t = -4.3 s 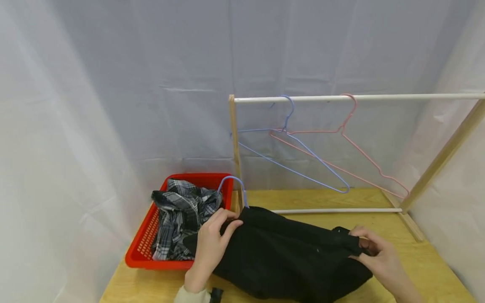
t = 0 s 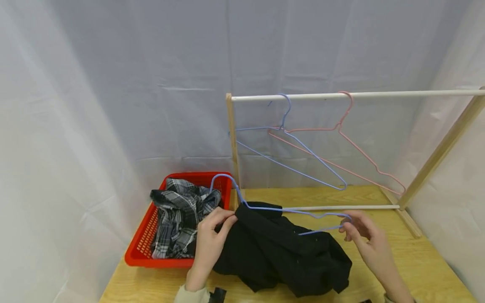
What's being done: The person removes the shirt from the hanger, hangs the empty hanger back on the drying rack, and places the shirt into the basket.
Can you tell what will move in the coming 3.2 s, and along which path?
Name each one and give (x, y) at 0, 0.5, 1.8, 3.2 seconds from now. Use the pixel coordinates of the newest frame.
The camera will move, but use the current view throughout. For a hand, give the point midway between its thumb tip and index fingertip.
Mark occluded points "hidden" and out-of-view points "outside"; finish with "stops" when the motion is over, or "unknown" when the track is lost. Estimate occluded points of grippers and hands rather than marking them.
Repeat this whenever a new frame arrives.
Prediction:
blue wire hanger: (245, 203) (262, 213) (313, 201) (296, 133)
left hand: (232, 214) (245, 219) (229, 214) (227, 218)
right hand: (331, 218) (305, 236) (361, 225) (334, 167)

